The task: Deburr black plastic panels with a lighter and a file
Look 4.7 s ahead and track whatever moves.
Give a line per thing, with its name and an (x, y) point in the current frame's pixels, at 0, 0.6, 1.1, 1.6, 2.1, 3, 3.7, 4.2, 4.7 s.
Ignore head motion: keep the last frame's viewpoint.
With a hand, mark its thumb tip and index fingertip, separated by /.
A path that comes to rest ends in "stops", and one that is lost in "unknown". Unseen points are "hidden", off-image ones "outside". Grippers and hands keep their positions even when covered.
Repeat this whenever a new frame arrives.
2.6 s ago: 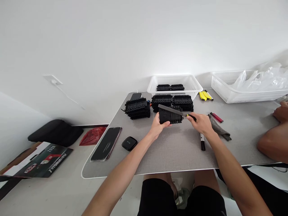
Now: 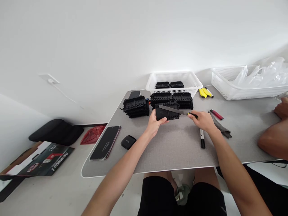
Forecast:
black plastic panel: (167, 112) (169, 113) (167, 112) (166, 112) (165, 111) (165, 111) (172, 113) (177, 121) (171, 117)
flat metal file with black and yellow handle: (178, 112) (182, 111) (186, 109) (189, 107) (190, 107) (187, 106) (188, 103) (188, 100) (174, 109)
left hand: (168, 118)/(163, 110) (169, 119)/(163, 110) (167, 118)/(162, 110) (167, 117)/(161, 110) (166, 117)/(160, 109) (166, 117)/(161, 109) (176, 125)/(174, 114) (175, 122)/(174, 116) (170, 117)/(168, 113)
right hand: (188, 115)/(190, 117) (194, 114)/(195, 114) (196, 113)/(197, 114) (196, 113)/(201, 119) (198, 112)/(202, 117) (197, 112)/(199, 118) (184, 114)/(186, 115) (185, 113)/(184, 112) (183, 115)/(185, 122)

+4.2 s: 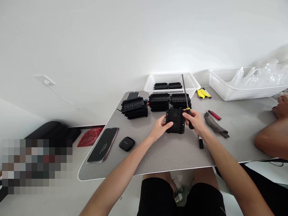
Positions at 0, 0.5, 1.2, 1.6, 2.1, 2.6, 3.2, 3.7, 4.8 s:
black plastic panel: (175, 121) (169, 118) (168, 117) (168, 117) (167, 116) (167, 116) (166, 115) (166, 115) (164, 113)
flat metal file with black and yellow handle: (186, 101) (172, 110) (173, 110) (173, 109) (173, 110) (170, 111) (174, 108) (174, 108) (177, 107)
left hand: (174, 122)/(173, 117) (168, 118)/(167, 113) (167, 117)/(166, 114) (167, 117)/(165, 113) (167, 116)/(165, 113) (166, 116)/(164, 113) (165, 116)/(164, 112) stops
right hand: (183, 114)/(183, 112) (181, 116)/(183, 122) (182, 116)/(183, 116) (182, 115)/(182, 118) (181, 116)/(185, 124) (180, 117)/(184, 126) (182, 115)/(182, 118) (182, 115)/(183, 119) (184, 113)/(188, 122)

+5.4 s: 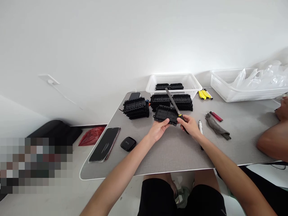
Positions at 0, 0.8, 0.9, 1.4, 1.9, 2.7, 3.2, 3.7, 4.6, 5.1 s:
flat metal file with black and yellow handle: (176, 108) (174, 112) (173, 115) (173, 114) (179, 112) (178, 112) (174, 115) (177, 114) (182, 113) (181, 113)
right hand: (178, 119)/(178, 120) (184, 117)/(183, 117) (183, 118)/(184, 118) (185, 118)/(186, 121) (187, 116)/(188, 120) (187, 117)/(188, 120) (186, 118)/(187, 121) (186, 117)/(188, 119) (192, 116)/(193, 117) (192, 116)/(192, 118)

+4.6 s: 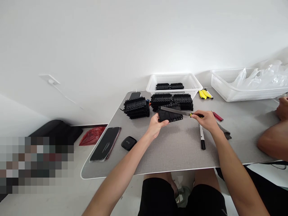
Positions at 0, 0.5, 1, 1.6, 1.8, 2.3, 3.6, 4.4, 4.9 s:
flat metal file with black and yellow handle: (182, 112) (181, 113) (182, 112) (187, 109) (181, 111) (187, 108) (185, 110) (188, 108) (188, 103)
right hand: (192, 115)/(193, 117) (192, 116)/(192, 118) (193, 115)/(194, 118) (194, 113)/(196, 118) (191, 114)/(192, 119) (195, 112)/(196, 117) (195, 114)/(196, 118) (196, 112)/(197, 115) (195, 110)/(195, 113)

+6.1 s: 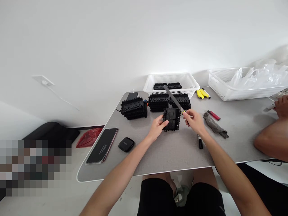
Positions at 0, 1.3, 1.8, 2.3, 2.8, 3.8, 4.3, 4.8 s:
black plastic panel: (171, 119) (168, 116) (167, 116) (167, 115) (167, 115) (166, 114) (166, 113) (169, 127)
flat metal file with black and yellow handle: (177, 104) (175, 107) (178, 107) (175, 109) (175, 108) (180, 105) (181, 103) (181, 109)
left hand: (171, 121)/(170, 116) (167, 117)/(166, 112) (166, 117)/(165, 111) (166, 117)/(166, 111) (166, 117)/(165, 111) (165, 117)/(164, 111) (165, 117)/(163, 112) (167, 125)/(167, 125)
right hand: (183, 113)/(185, 117) (182, 115)/(184, 117) (184, 114)/(186, 116) (180, 116)/(182, 120) (182, 116)/(184, 118) (186, 113)/(187, 115) (186, 111)/(186, 116) (177, 120)/(181, 119)

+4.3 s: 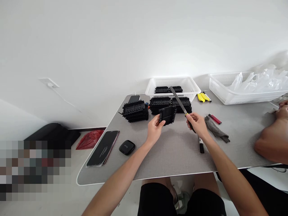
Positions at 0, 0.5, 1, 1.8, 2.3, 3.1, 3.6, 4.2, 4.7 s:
black plastic panel: (167, 116) (170, 130) (175, 117) (168, 112) (167, 111) (164, 110) (160, 111) stops
flat metal file with black and yellow handle: (182, 107) (182, 113) (192, 108) (174, 116) (175, 117) (177, 118) (184, 113) (185, 115) (187, 116)
left hand: (166, 120)/(165, 115) (169, 128)/(168, 128) (168, 122)/(169, 119) (163, 118)/(163, 115) (162, 118)/(161, 115) (158, 117)/(158, 115) (155, 115)/(155, 115) stops
right hand: (187, 115)/(188, 119) (179, 123)/(182, 122) (185, 118)/(190, 118) (182, 122)/(184, 127) (184, 122)/(186, 127) (187, 122)/(189, 127) (193, 118)/(196, 124) (194, 119)/(199, 125) (195, 120)/(199, 125)

